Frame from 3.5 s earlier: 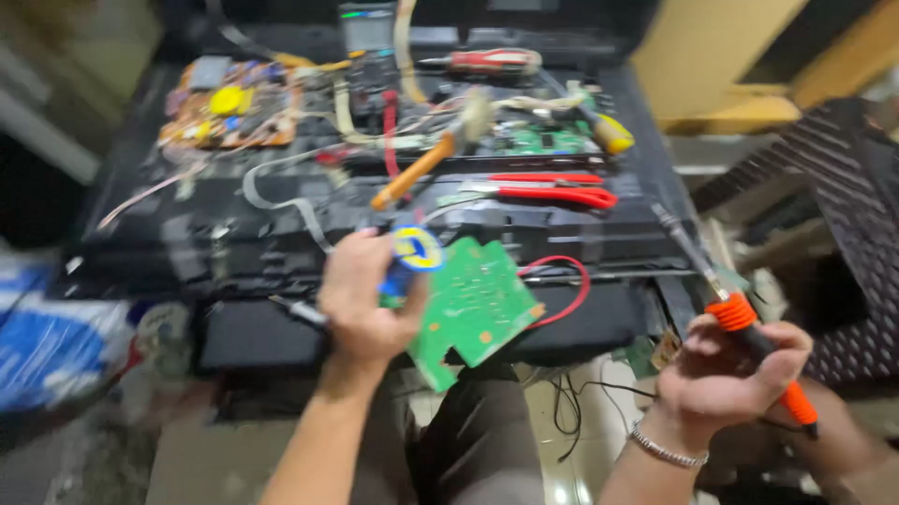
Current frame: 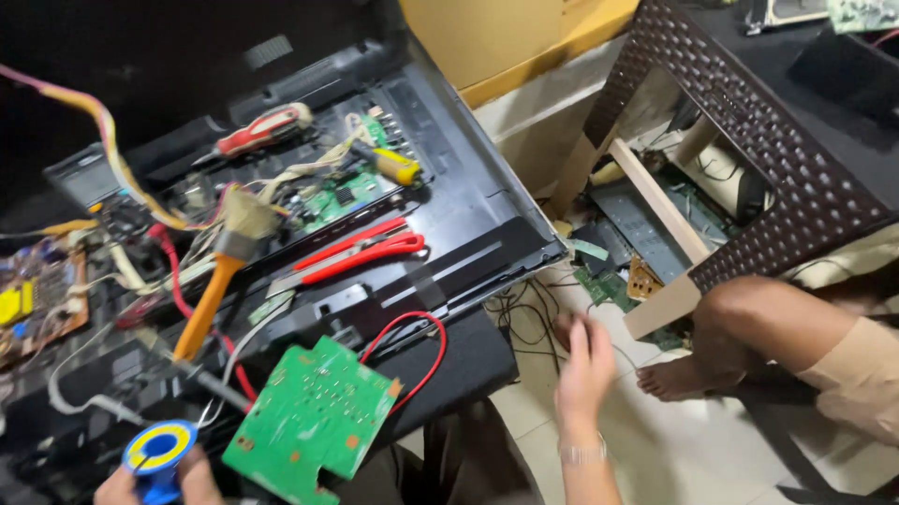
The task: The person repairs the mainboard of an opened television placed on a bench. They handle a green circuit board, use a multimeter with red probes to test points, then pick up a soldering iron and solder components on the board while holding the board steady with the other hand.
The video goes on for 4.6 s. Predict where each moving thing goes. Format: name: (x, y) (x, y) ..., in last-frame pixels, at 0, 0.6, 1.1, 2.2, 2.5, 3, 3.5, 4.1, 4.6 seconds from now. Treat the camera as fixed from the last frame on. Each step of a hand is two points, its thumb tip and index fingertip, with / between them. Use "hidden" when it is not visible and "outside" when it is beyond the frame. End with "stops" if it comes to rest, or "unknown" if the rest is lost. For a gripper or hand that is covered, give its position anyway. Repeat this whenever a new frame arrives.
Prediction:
blue solder spool: (159, 457) (191, 441) (191, 441) outside outside outside (72, 493) (78, 351) (78, 351)
large green circuit board: (312, 418) (334, 405) (339, 394) (187, 317) (194, 319) stops
red multimeter probe: (214, 384) (214, 384) (214, 384) (214, 384) (214, 384) (241, 394) (364, 341) (322, 348) (353, 376)
gray-black multimeter probe: (233, 480) (233, 480) (233, 480) (233, 480) (233, 480) (233, 480) (233, 480) (233, 480) outside
left hand: (176, 439)/(143, 463) (202, 443)/(157, 443) (190, 451)/(144, 447) outside outside outside (79, 503)/outside (26, 432)/outside outside
right hand: (579, 325)/(573, 313) (379, 459)/(372, 455) (376, 434)/(369, 436) (222, 374)/(188, 364) (245, 407)/(225, 399) (250, 440)/(248, 435) (405, 355)/(397, 340) (347, 378)/(312, 350) (345, 370)/(351, 354)

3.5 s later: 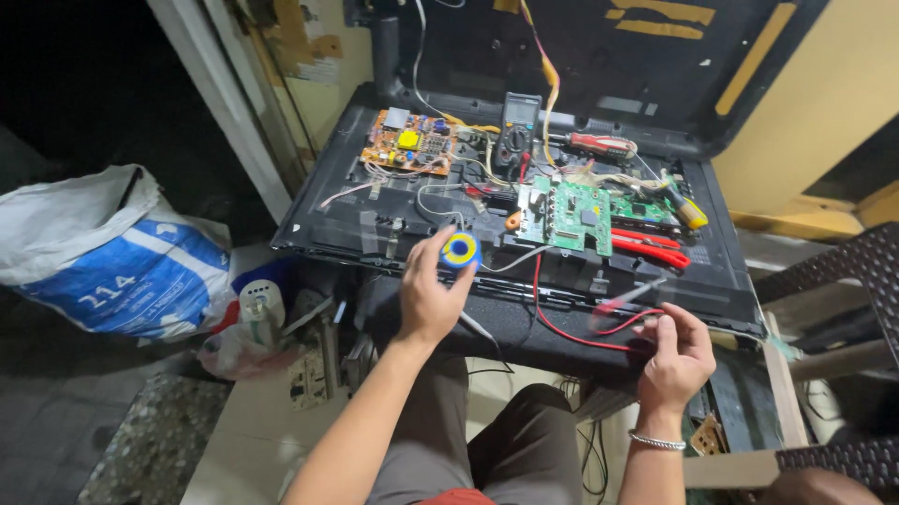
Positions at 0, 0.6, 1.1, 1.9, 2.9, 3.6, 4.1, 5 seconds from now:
blue solder spool: (459, 254) (468, 193) stops
large green circuit board: (566, 216) (566, 216) (566, 216) (566, 216) (617, 170) (588, 197) (600, 212) (600, 212)
red multimeter probe: (628, 296) (610, 280) (618, 309) (613, 298) (627, 227) (564, 206) (571, 220) (571, 220)
gray-black multimeter probe: (476, 327) (476, 327) (454, 333) hidden hidden (585, 197) stops
small sensor board with gray cable: hidden hidden hidden hidden hidden (186, 248) (289, 237) (309, 262)
left hand: (469, 260)/(446, 227) (459, 208)/(449, 153) (452, 338)/(458, 325) (522, 279)/(515, 233) (461, 205)/(464, 201) (210, 224)/(227, 221) (319, 241)/(327, 250) (281, 253)/(281, 255)
right hand: (668, 317)/(668, 306) (615, 307)/(616, 276) (622, 301)/(635, 294) (593, 253)/(589, 245) (627, 186)/(638, 182) (589, 205)/(606, 175) (318, 253)/(270, 224) (307, 254)/(305, 244)

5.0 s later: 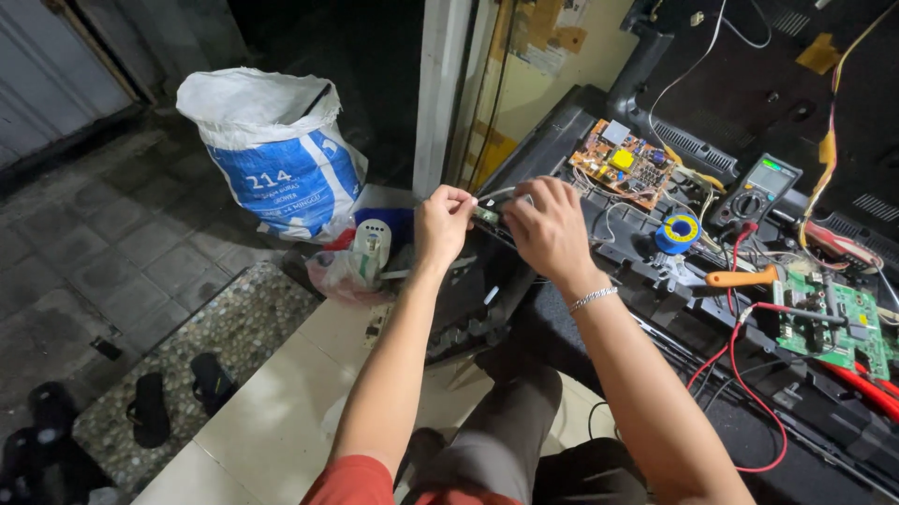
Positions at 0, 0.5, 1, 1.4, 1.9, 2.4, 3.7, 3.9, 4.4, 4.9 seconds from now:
left hand: (473, 197)/(469, 198) (488, 208)/(480, 209) (479, 219)/(473, 207) (471, 210)/(469, 205) (475, 216)/(479, 206) (484, 215)/(483, 202) (477, 214)/(477, 193) (477, 213)/(479, 201) (470, 293)/(471, 277) (471, 378)/(475, 371)
right hand: (507, 212)/(511, 203) (497, 232)/(503, 220) (490, 232)/(494, 223) (489, 229)/(486, 218) (490, 227)/(484, 214) (494, 225)/(490, 203) (505, 233)/(489, 215) (507, 231)/(491, 213) (633, 323)/(651, 289) outside

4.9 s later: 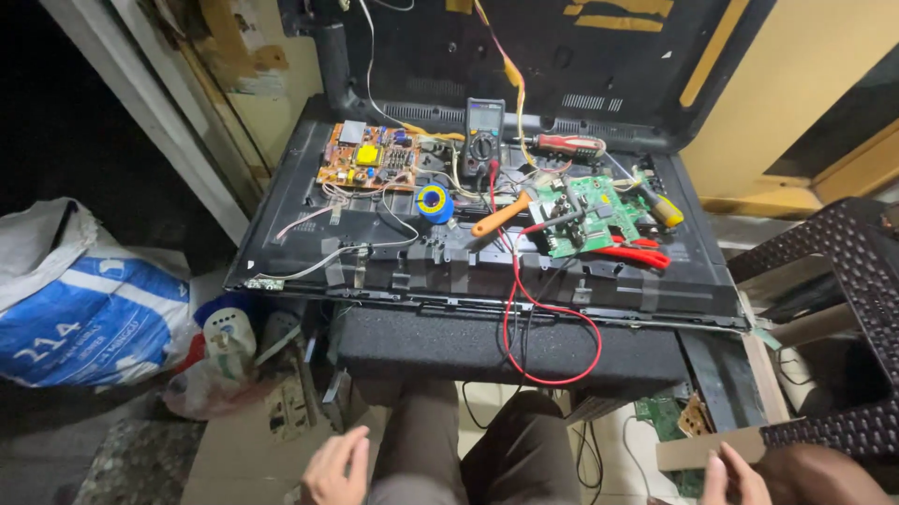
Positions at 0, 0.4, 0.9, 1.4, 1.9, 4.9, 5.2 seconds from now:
short gray wires with white connector: hidden hidden hidden hidden hidden (294, 345) (411, 351)
left hand: (362, 441)/(362, 432) (390, 411)/(391, 400) (434, 384)/(403, 340) (439, 392)/(399, 339) (440, 395)/(400, 340) (270, 346)/(292, 365) (388, 344)/(402, 366)
right hand: (719, 444)/(727, 438) (682, 361)/(688, 352) (645, 339)/(649, 331) (654, 349)/(648, 337) (656, 350)/(653, 338) unknown

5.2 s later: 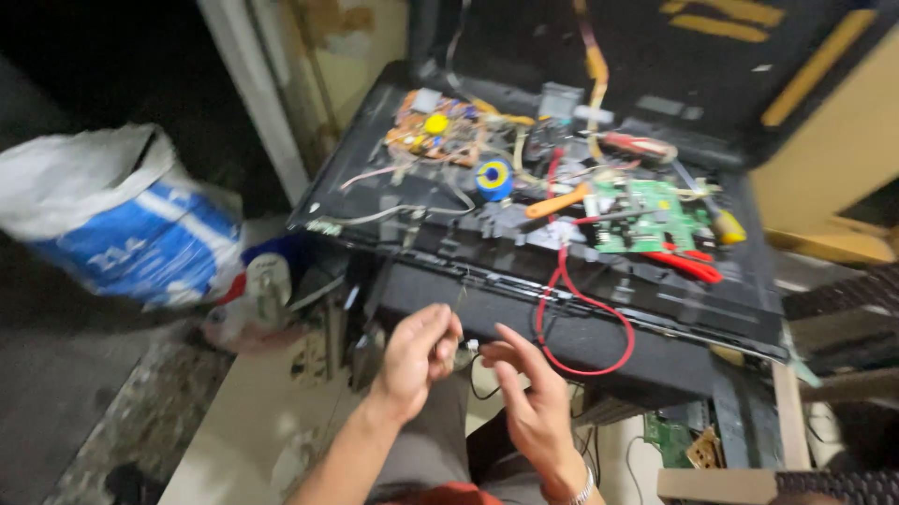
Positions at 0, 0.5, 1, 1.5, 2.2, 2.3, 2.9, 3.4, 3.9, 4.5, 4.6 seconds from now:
short gray wires with white connector: (461, 320) (543, 332) (566, 386) (534, 346) (549, 299) (536, 285) (540, 298) (518, 306) (551, 350) (561, 369) (560, 370)
left hand: (440, 310)/(451, 332) (438, 324)/(441, 304) (555, 388)/(553, 386) (485, 331)/(485, 329) (544, 318)/(553, 313) (544, 303)/(550, 300) (537, 293)/(544, 290) (504, 284)/(515, 282) (529, 330)/(523, 306) (570, 376)/(565, 370) (568, 379)/(564, 373)
right hand: (504, 366)/(502, 336) (574, 353)/(567, 347) (578, 375)/(581, 357) (596, 355)/(591, 344) (570, 329)/(571, 325) (551, 333)/(553, 330) (557, 325)/(556, 307) (563, 327)/(560, 324) (599, 339)/(597, 335) (599, 352)/(597, 349) (589, 353)/(589, 350)

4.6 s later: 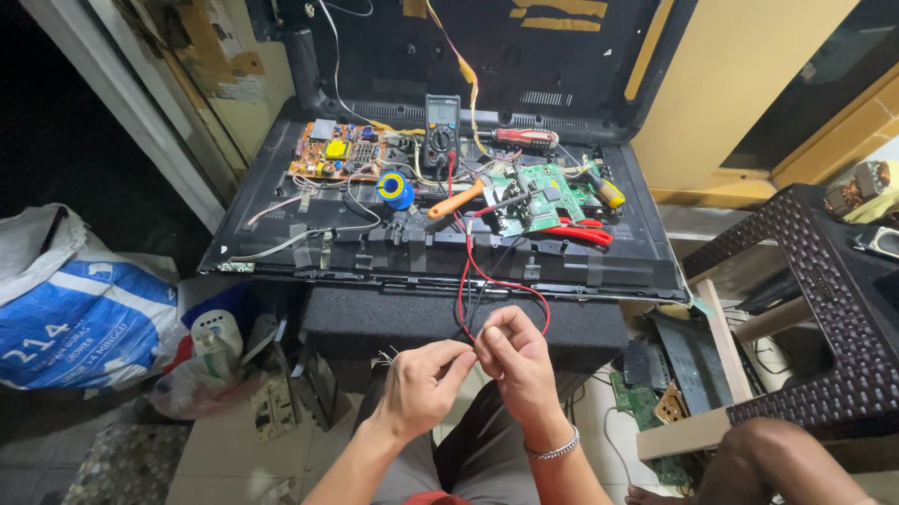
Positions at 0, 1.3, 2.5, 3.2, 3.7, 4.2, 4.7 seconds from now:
short gray wires with white connector: (466, 351) (432, 304) (450, 336) (441, 334) (448, 327) (469, 314) (459, 287)
red utility knife: (579, 233) (577, 226) (475, 337) (480, 339) (481, 339) (509, 314) (504, 310)
left hand: (471, 357)/(469, 353) (431, 315)/(443, 307) (453, 323)/(446, 322) (439, 315)/(438, 315) (441, 319)/(445, 323) (461, 305)/(463, 318) (443, 278)/(440, 287)
right hand: (492, 329)/(492, 326) (587, 236)/(592, 220) (454, 338)/(469, 322) (465, 332)/(467, 321) (456, 328)/(458, 327) (489, 305)/(493, 304) (509, 325)/(501, 287)

